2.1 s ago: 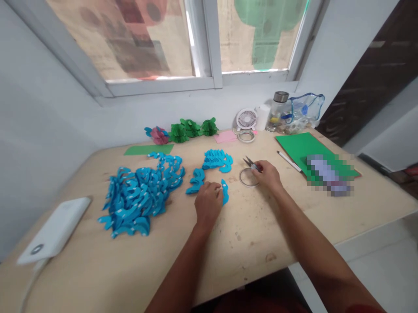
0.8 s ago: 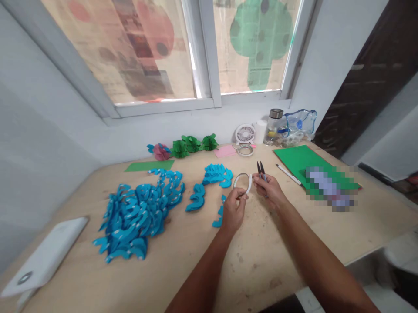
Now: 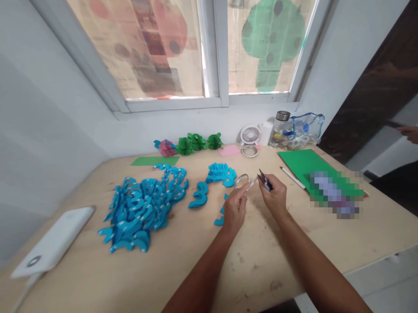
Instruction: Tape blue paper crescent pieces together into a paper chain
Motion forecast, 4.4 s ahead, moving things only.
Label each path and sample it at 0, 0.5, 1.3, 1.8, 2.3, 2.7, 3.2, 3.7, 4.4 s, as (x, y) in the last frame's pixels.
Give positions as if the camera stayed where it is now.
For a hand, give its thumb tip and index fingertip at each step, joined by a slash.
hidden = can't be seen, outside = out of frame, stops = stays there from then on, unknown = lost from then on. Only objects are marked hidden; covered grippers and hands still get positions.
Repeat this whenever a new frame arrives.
small thread snips: (264, 180) (267, 174) (257, 182) (257, 181) (256, 181) (254, 178) stops
right hand: (260, 181)/(258, 180) (260, 177)/(258, 182) (257, 177)/(250, 187) (257, 178)/(252, 189) (256, 179)/(253, 190) (256, 180)/(253, 189) (255, 180)/(251, 189) (252, 182)/(250, 191) (253, 182)/(251, 188)

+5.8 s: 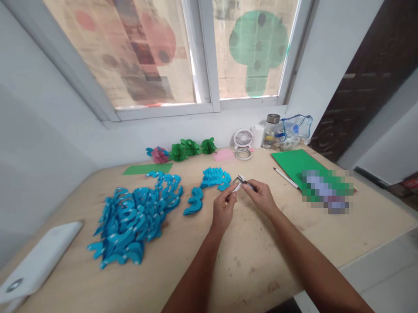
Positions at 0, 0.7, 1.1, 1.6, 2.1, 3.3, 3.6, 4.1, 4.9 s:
right hand: (243, 186)/(242, 190) (242, 188)/(241, 190) (241, 189)/(240, 191) (240, 191)/(239, 191) (240, 190)/(240, 191) (239, 192)/(240, 195) (240, 191)/(240, 193) (238, 194)/(240, 195) (241, 188)/(243, 192)

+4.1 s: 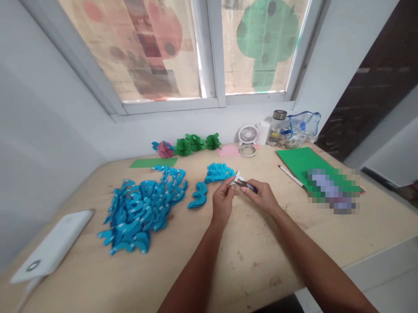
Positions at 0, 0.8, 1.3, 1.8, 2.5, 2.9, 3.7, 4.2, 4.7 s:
small thread snips: (246, 184) (249, 182) (257, 177) (245, 185) (236, 195) (236, 197) stops
thin roll of white tape: (231, 186) (233, 184) hidden hidden (252, 186) stops
left hand: (235, 186)/(235, 177) (236, 187)/(236, 177) (258, 186)/(261, 184) (229, 188)/(228, 182) (226, 192)/(228, 191) (218, 187)/(219, 186) (223, 193)/(221, 183) (223, 191)/(217, 178) (226, 196)/(225, 180)
right hand: (242, 190)/(244, 192) (245, 185)/(247, 189) (253, 180)/(255, 179) (243, 190)/(247, 187) (235, 199)/(238, 195) (234, 201)/(236, 197) (234, 204)/(233, 195) stops

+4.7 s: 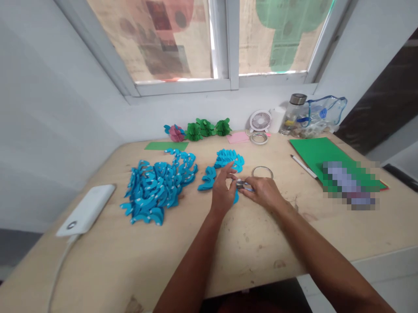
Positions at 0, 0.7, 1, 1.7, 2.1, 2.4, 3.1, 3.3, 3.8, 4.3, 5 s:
small thread snips: (244, 185) (244, 185) (243, 185) (258, 173) (260, 175) hidden hidden hidden (276, 187) stops
left hand: (234, 181)/(235, 165) (234, 182)/(238, 165) (233, 181)/(235, 165) (234, 178)/(223, 163) (236, 179)/(225, 163) (238, 180)/(228, 163) (241, 183)/(232, 165) (240, 182)/(231, 164) (241, 182)/(232, 165) (242, 182)/(235, 166) (242, 184)/(243, 173)
right hand: (242, 190)/(242, 183) (242, 190)/(243, 184) (242, 190)/(242, 184) (257, 175)/(259, 173) (255, 174)/(252, 174) (246, 179)/(243, 181) (246, 181)/(248, 184) (247, 180)/(248, 182) (244, 183)/(243, 175) (246, 181)/(246, 172) (245, 180)/(246, 171)

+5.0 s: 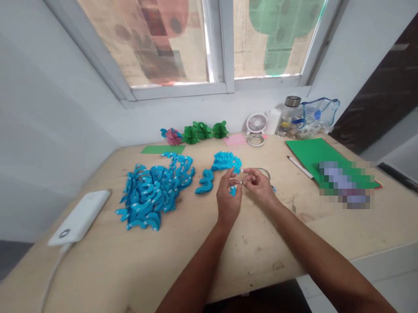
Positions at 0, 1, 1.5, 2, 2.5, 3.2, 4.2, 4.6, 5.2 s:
small thread snips: (273, 189) (255, 175) (255, 175) (255, 176) (254, 176) (255, 175) hidden hidden hidden
small white tape piece: (241, 183) (232, 181) (232, 183) (232, 183) (231, 182) (231, 183) (239, 182) stops
left hand: (240, 186)/(240, 175) (230, 182)/(223, 169) (231, 182)/(223, 169) (230, 182)/(222, 169) (230, 182)/(222, 170) (230, 182)/(223, 170) (232, 178)/(230, 170) (233, 179)/(233, 172) (237, 183)/(237, 170)
right hand: (242, 182)/(243, 173) (258, 177)/(256, 169) (261, 179)/(256, 171) (261, 178)/(257, 168) (261, 180)/(256, 171) (261, 178)/(257, 169) (244, 181)/(243, 182) (242, 184)/(243, 186) (241, 186)/(243, 189)

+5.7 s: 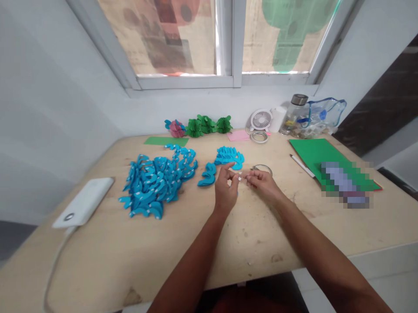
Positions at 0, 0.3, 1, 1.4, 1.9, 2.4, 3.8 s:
left hand: (237, 176)/(236, 164) (238, 176)/(239, 167) (237, 176)/(238, 168) (238, 177)/(239, 169) (238, 177)/(240, 171) (234, 173)/(232, 166) (225, 176)/(225, 169)

